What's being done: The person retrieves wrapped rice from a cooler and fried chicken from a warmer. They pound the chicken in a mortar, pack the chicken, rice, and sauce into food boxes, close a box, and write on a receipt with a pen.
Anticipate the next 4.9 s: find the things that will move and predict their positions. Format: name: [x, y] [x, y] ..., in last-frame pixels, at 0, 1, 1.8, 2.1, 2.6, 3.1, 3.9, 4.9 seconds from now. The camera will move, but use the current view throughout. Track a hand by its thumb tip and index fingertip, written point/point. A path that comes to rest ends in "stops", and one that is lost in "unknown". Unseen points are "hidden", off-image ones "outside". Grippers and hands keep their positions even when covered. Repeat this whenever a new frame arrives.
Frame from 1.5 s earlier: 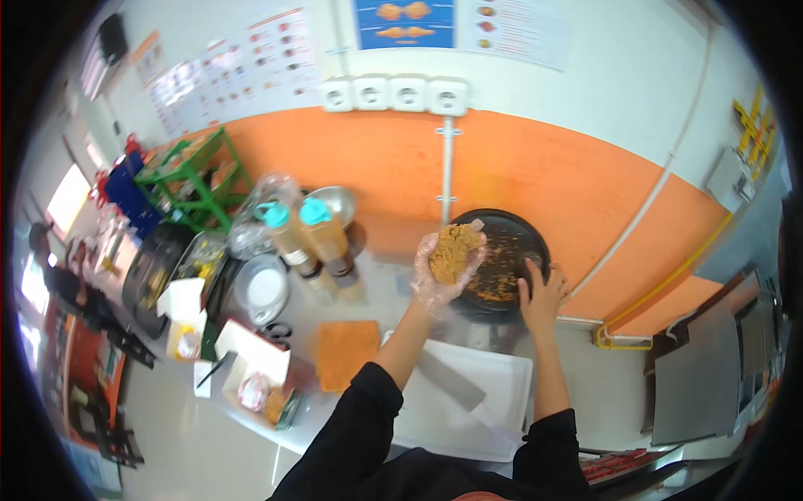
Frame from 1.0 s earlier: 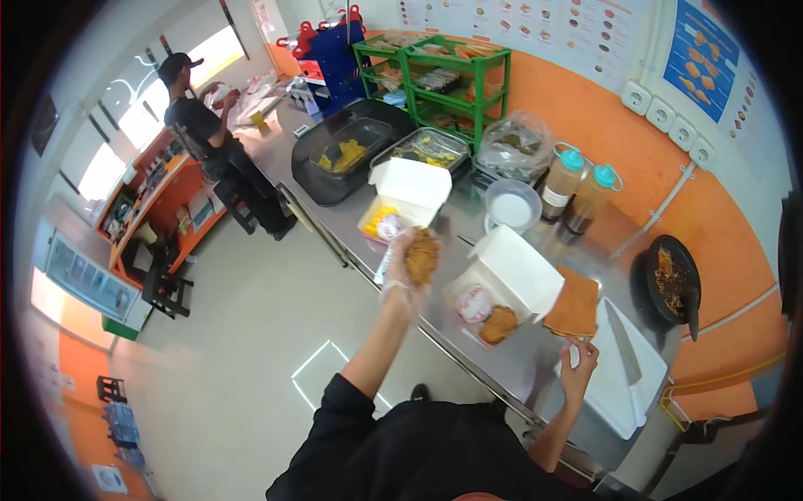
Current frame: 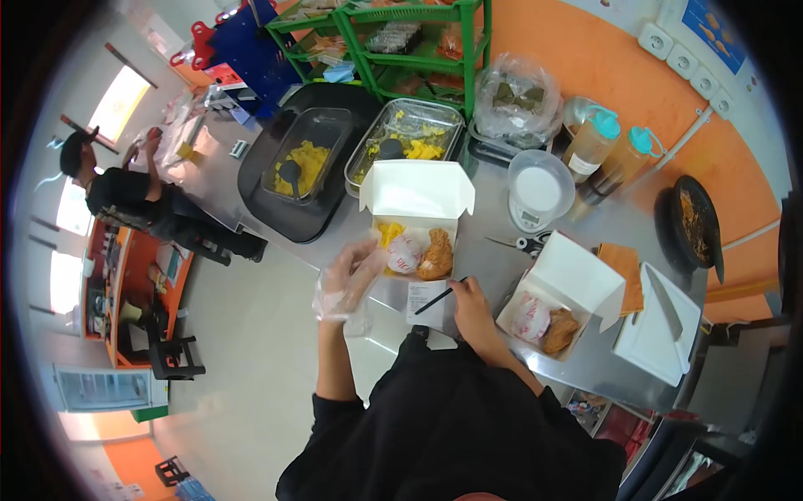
black pen: [440, 297] [451, 314] [464, 313] [454, 316] [452, 317] [453, 316] [454, 311] [457, 284]
left hand: [380, 261]/[373, 246] [391, 291]/[405, 292] [389, 291]/[401, 292] [391, 293]/[402, 291] [391, 292]/[402, 291] [391, 292]/[401, 291] [389, 293]/[400, 293] [354, 300]/[373, 301]
right hand: [458, 297]/[450, 287] [419, 306]/[419, 303] [429, 304]/[429, 301] [419, 310]/[421, 306] [418, 310]/[421, 306] [419, 312]/[422, 308] [421, 303]/[423, 300] [527, 94]/[531, 96]

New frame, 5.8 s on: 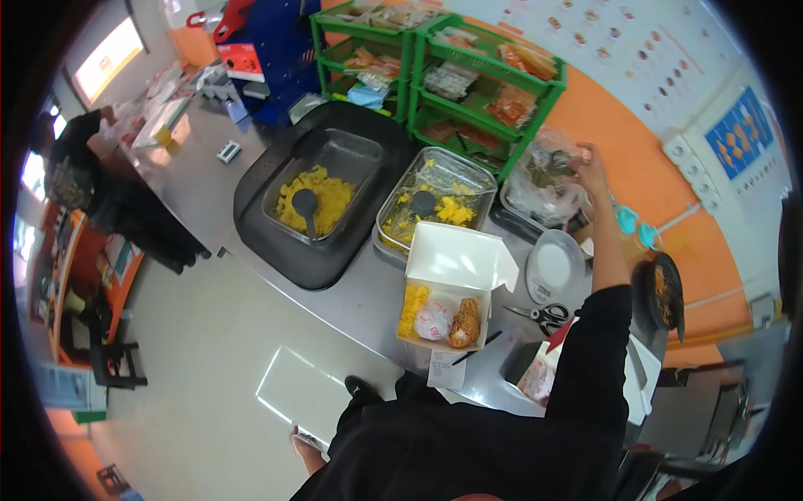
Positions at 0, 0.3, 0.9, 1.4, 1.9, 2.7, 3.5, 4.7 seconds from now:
large red food box with white interior: [447, 297] [447, 297] [447, 297] [447, 297] [447, 297] [449, 298] [442, 314] [436, 306]
green sauce packet: [576, 164] [464, 279] [442, 300] [442, 300] [442, 300] [442, 300] hidden hidden
brown sauce packet: hidden hidden hidden hidden [462, 136] [447, 315] hidden hidden
left hand: [290, 425]/[296, 439] [286, 399]/[290, 413] [257, 409]/[264, 410] [234, 376]/[241, 378] [231, 362]/[233, 358] [279, 309]/[286, 310] [400, 309]/[396, 305] [403, 342]/[406, 328]
right hand: [564, 163]/[566, 157] [472, 272]/[468, 264] [461, 247]/[467, 243] [483, 138]/[488, 129] [461, 145]/[464, 139] [487, 283]/[493, 285] [489, 332]/[500, 313] [448, 342]/[450, 319]

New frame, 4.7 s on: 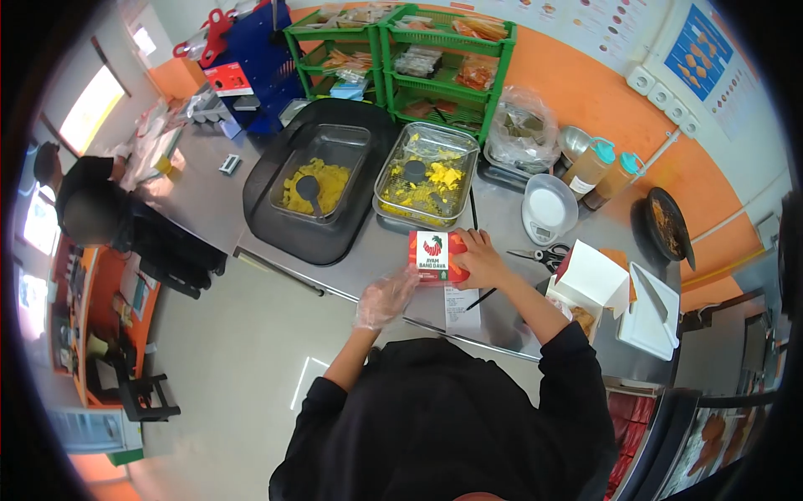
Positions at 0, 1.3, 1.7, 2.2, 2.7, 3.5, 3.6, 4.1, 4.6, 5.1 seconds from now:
large red food box with white interior: [442, 258] [418, 255] stops
green sauce packet: hidden hidden hidden hidden hidden [532, 130] [535, 125] [549, 118] hidden hidden
left hand: [415, 289]/[415, 276] [414, 288]/[416, 302] [407, 296]/[412, 315] [421, 291]/[425, 305] [336, 350]/[346, 348] [353, 445]/[356, 439] [350, 442]/[354, 435] [339, 431]/[343, 427] [335, 417]/[341, 414] [305, 401]/[309, 400]
right hand: [458, 287]/[456, 265] [484, 294]/[491, 309] [479, 302]/[485, 318] [483, 299]/[484, 307] [567, 133]/[564, 134] [535, 126]/[539, 124] [536, 117]/[542, 115] [542, 112]/[548, 100] [459, 113]/[458, 116] [404, 101]/[414, 98]

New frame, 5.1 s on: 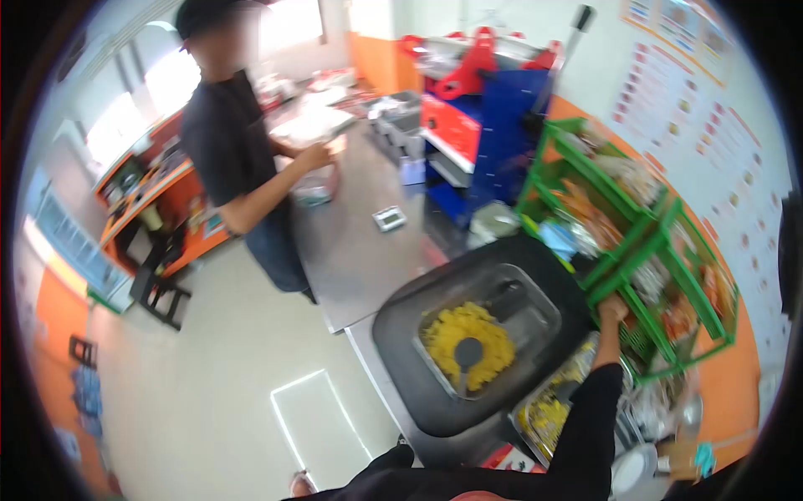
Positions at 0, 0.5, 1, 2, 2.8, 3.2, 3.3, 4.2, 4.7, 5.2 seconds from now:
brown sauce packet: hidden [629, 339] outside outside outside outside outside hidden hidden hidden
left hand: [300, 466]/[305, 468] [315, 457]/[320, 458] [361, 489]/[364, 484] [363, 485]/[361, 477] [357, 492]/[363, 484] [354, 489]/[360, 487] [354, 493]/[359, 489] [359, 478]/[364, 479] [354, 500]/[357, 496] [362, 485]/[362, 484]
right hand: [600, 290]/[608, 290] [624, 344]/[626, 339] outside outside outside outside outside outside outside outside

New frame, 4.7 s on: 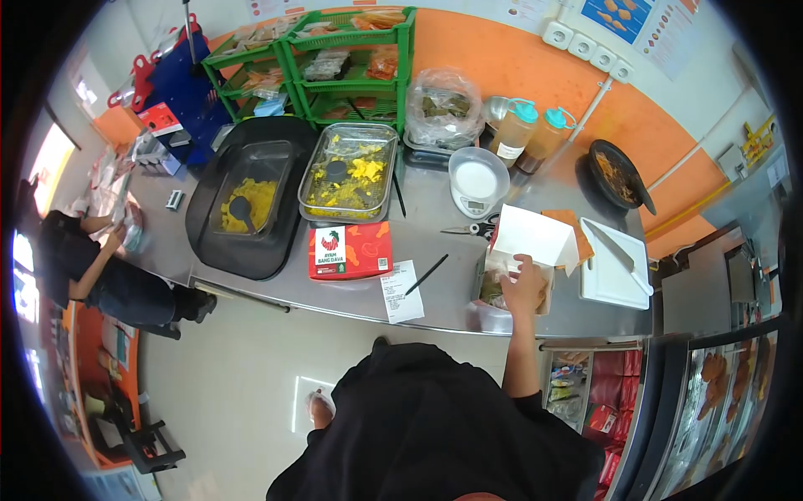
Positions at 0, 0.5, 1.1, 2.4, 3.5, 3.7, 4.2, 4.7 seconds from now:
black pen: [427, 274] [427, 274] [427, 274] [418, 294] stops
left hand: [318, 393]/[318, 388] [314, 378]/[315, 378] [304, 378]/[308, 373] [360, 294]/[377, 280] stops
right hand: [503, 278]/[516, 257] [507, 282]/[508, 281] [501, 285]/[509, 279] [396, 290]/[400, 288] stops

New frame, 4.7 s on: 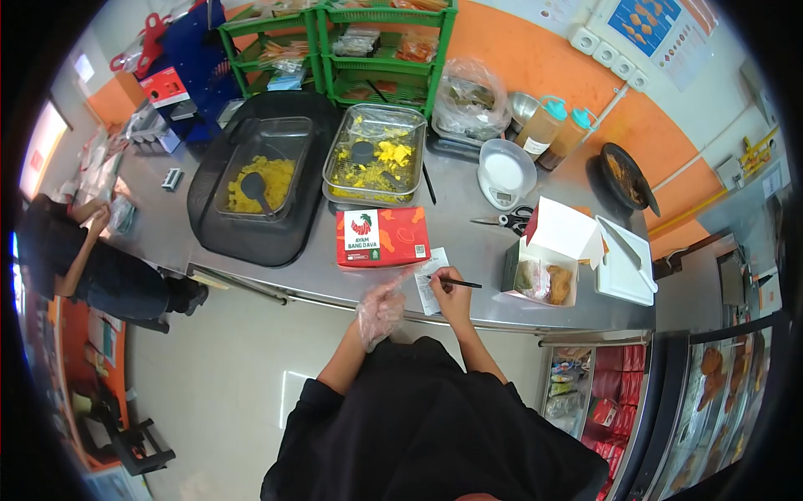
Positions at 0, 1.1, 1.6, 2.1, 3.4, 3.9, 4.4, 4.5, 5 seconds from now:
black pen: [455, 282] [464, 282] [460, 278] [444, 265] stops
broad fried chicken piece: [558, 284] [558, 284] [558, 284] [558, 284] [564, 290] [587, 264] [668, 213] [669, 199] [647, 183]
right hand: [431, 277]/[433, 277] [440, 273]/[442, 272] [437, 271]/[439, 273] [447, 295]/[454, 301] [621, 315]/[620, 312] [620, 322]/[620, 320] [642, 304]/[640, 303] [651, 298]/[649, 296] [657, 295]/[655, 294]

